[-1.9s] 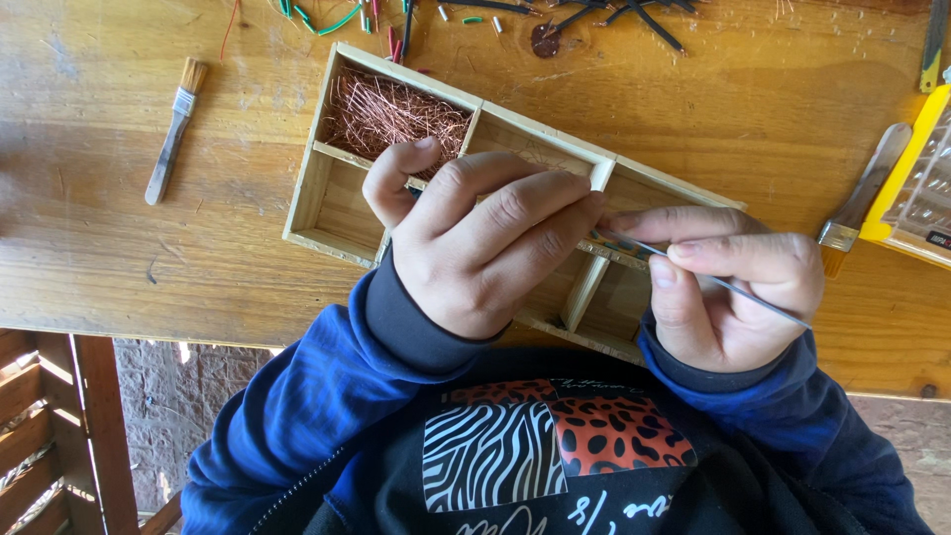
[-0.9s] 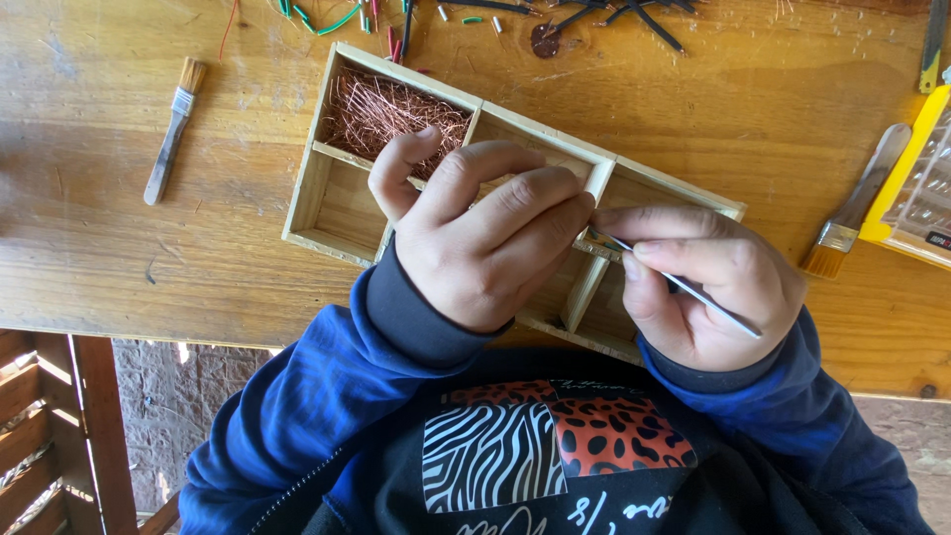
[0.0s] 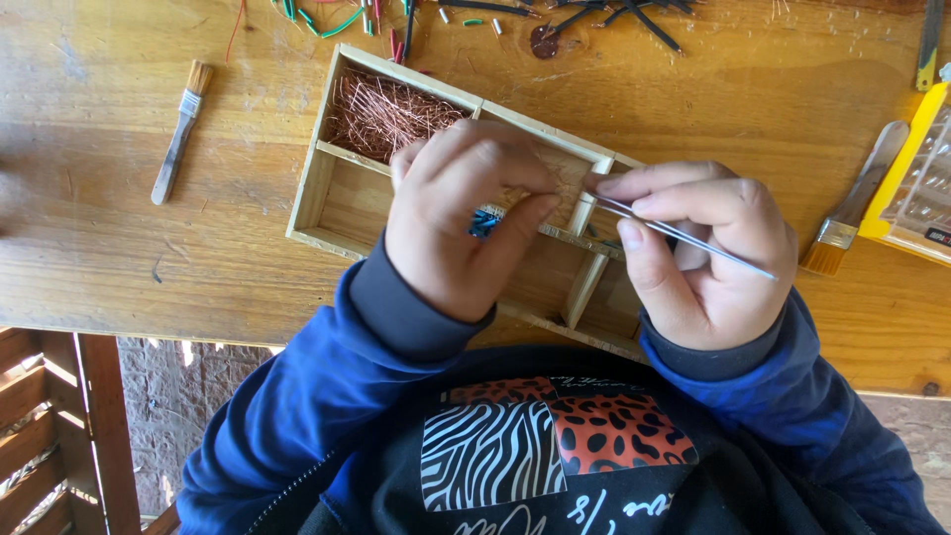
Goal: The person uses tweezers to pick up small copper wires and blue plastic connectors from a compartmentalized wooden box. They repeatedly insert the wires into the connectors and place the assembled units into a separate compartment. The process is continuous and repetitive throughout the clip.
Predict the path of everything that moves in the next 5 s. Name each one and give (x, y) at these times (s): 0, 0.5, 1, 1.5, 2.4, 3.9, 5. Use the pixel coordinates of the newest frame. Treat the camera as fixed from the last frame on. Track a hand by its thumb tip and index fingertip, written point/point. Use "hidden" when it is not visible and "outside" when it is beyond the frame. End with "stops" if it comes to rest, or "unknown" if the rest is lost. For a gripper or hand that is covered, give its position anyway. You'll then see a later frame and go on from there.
metal tweezers: (678, 235) (682, 269) (705, 289) (696, 289) (669, 270) (677, 264) (673, 246)
short blue insulated wire piece: hidden (563, 209) (567, 232) (568, 227) (571, 213) (569, 214) hidden
left hand: (549, 190)/(547, 192) (548, 209)/(535, 204) (572, 224)/(560, 215) (559, 217)/(533, 245) (547, 215)/(557, 226) (542, 223)/(545, 247) (549, 233)/(551, 251)
right hand: (631, 214)/(651, 208) (623, 248)/(646, 239) (638, 266)/(673, 270) (634, 269)/(671, 261) (605, 257)/(629, 240) (618, 244)/(636, 233) (601, 226)/(610, 221)

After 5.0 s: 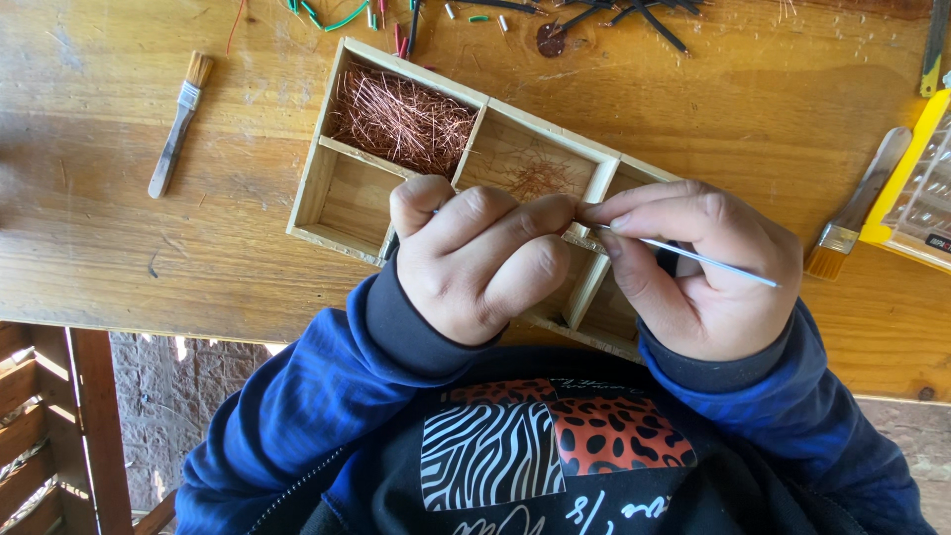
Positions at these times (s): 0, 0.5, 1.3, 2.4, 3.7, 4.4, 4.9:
metal tweezers: (681, 251) (691, 246) (681, 250) (627, 271) (653, 259) (637, 221) (644, 206)
short blue insulated wire piece: hidden hidden hidden hidden hidden (519, 161) (532, 197)
left hand: (557, 236)/(557, 254) (549, 220)/(549, 247) (548, 224)/(540, 251) (545, 197)/(557, 202) (550, 204)/(531, 166) (518, 176)/(497, 140) (539, 207)/(516, 174)
right hand: (609, 229)/(617, 224) (621, 225)/(639, 224) (611, 226)/(624, 226) (577, 223)/(577, 223) (589, 217)/(603, 217) (585, 188)/(586, 191) (604, 195)/(606, 195)

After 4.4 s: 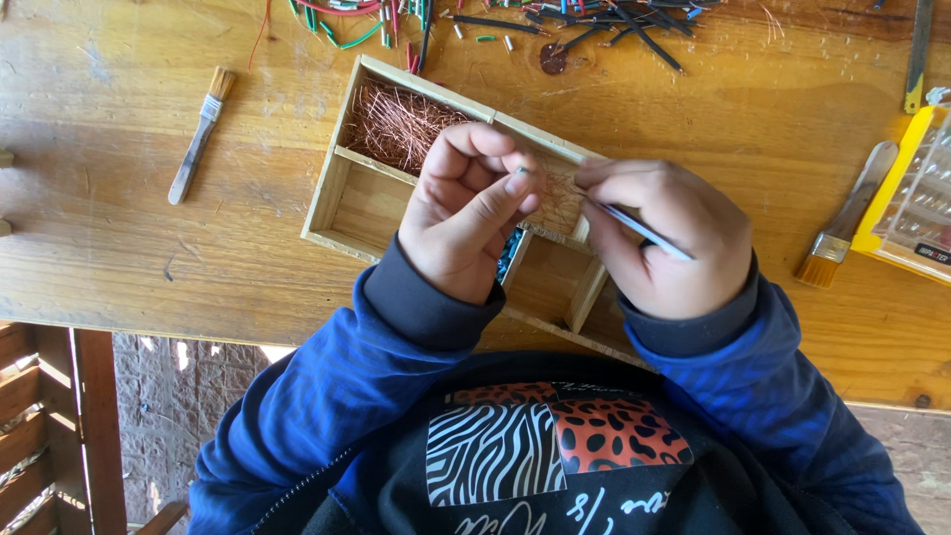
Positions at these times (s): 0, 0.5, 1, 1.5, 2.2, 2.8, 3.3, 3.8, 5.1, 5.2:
metal tweezers: (636, 226) (642, 213) (708, 299) (699, 317) (791, 245) (749, 262) (720, 268) (677, 240) (642, 171) (646, 177)
short blue insulated wire piece: (525, 169) (537, 202) (574, 244) (575, 258) hidden hidden hidden hidden hidden hidden
short blue insulated wire piece: hidden hidden hidden hidden hidden hidden hidden (589, 236) (528, 170) (533, 169)
left hand: (524, 184)/(504, 150) (543, 211)/(522, 180) (564, 247)/(562, 229) (566, 260)/(564, 250) (495, 236)/(508, 225) (596, 260)/(608, 264) (592, 262)/(606, 260) (585, 240)/(587, 211) (545, 179)/(539, 158) (546, 178)/(536, 157)
right hand: (586, 195)/(587, 198) (604, 203)/(606, 203) (650, 279)/(685, 275) (657, 300)/(666, 291) (766, 229)/(758, 221) (711, 256)/(717, 249) (695, 259)/(699, 263) (680, 245)/(699, 241) (627, 180)/(635, 167) (621, 181)/(633, 175)

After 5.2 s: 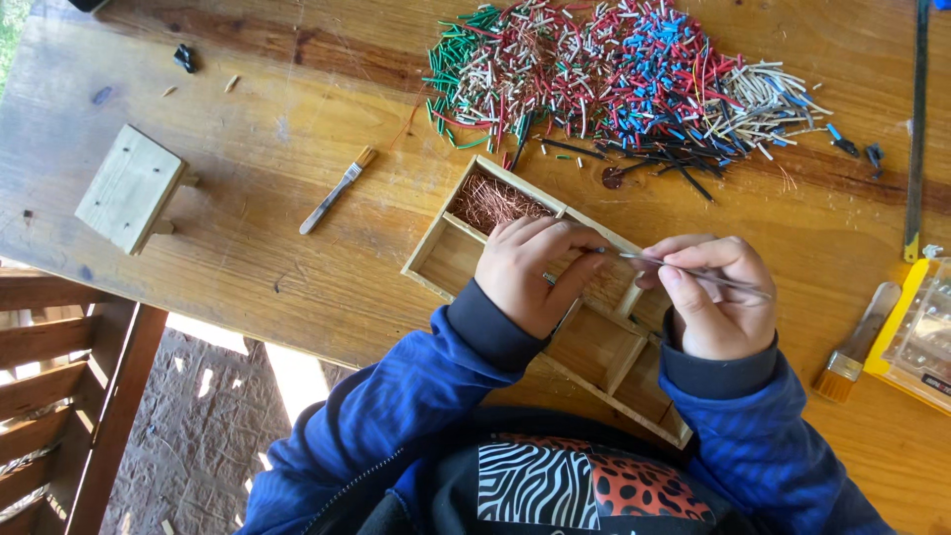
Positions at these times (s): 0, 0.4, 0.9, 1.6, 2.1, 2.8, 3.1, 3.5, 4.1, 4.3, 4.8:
metal tweezers: (685, 272) (690, 306) (694, 307) (687, 314) (681, 325) (679, 318) (666, 322) (660, 319) (665, 326) (657, 322) (654, 321)
short blue insulated wire piece: (600, 250) (615, 270) (623, 270) (622, 273) hidden hidden hidden hidden (611, 280) stops
left hand: (610, 257)/(603, 242) (620, 273)/(613, 261) (620, 262)/(626, 266) (623, 266)/(623, 264) (625, 266)/(617, 265) (625, 281)/(612, 273) (626, 281)/(608, 278) (621, 279)/(604, 277) (624, 274)/(607, 273) (616, 271)/(597, 271) (614, 273)/(597, 275)
right hand: (665, 272)/(675, 269) (659, 293)/(668, 293) (669, 291)/(689, 296) (654, 290)/(665, 299) (641, 294)/(639, 290) (678, 286)/(647, 314) (659, 289)/(633, 314) (652, 287)/(629, 311) (672, 298)/(636, 317) (656, 294)/(628, 313) (655, 291)/(625, 311)

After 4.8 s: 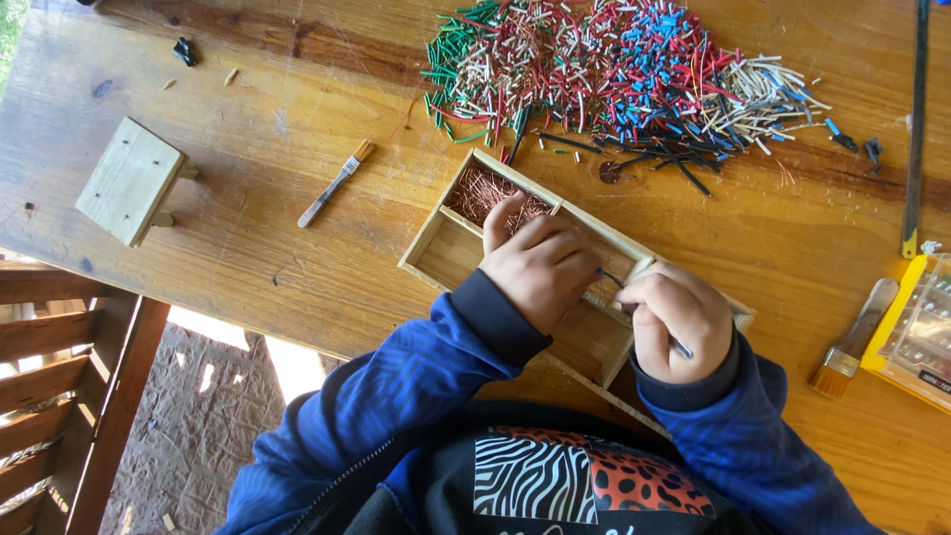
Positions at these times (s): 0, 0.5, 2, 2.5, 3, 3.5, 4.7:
metal tweezers: (645, 311) (655, 318) (658, 293) (649, 292) (649, 292) (641, 286) (639, 291)
short blue insulated wire piece: (599, 270) hidden (602, 260) (597, 265) (587, 259) (568, 247) (582, 255)
left hand: (606, 264)/(589, 266) (623, 277)/(600, 275) (609, 269)/(603, 247) (602, 266)/(602, 258) (599, 268)/(595, 257) (582, 253)/(574, 240) (594, 262)/(585, 250)
right hand: (645, 281)/(616, 301) (664, 297)/(638, 288) (630, 268)/(639, 283) (618, 269)/(633, 285) (620, 269)/(635, 285) (621, 269)/(631, 282) (617, 265)/(627, 285)

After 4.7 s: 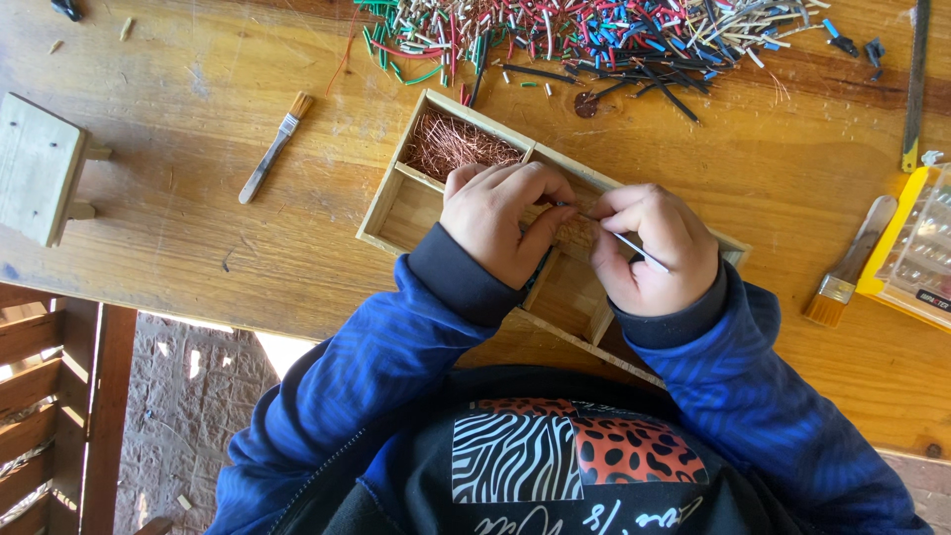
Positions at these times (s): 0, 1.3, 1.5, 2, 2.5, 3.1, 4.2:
metal tweezers: (626, 241) (626, 245) (625, 247) (632, 257) (655, 248) (658, 272) (651, 258)
short blue insulated wire piece: (560, 205) (552, 195) (547, 191) (555, 198) (564, 207) (583, 224) (582, 217)
left hand: (574, 212)/(563, 199) (566, 204)/(554, 187) (562, 203)/(550, 186) (566, 205)/(555, 187) (583, 221)/(576, 203) (587, 214)/(581, 216) (582, 201)/(578, 209)
right hand: (600, 213)/(612, 235) (597, 207)/(612, 236) (600, 208)/(612, 228) (600, 218)/(607, 239) (621, 227)/(637, 229) (626, 260)/(645, 257) (620, 240)/(638, 241)

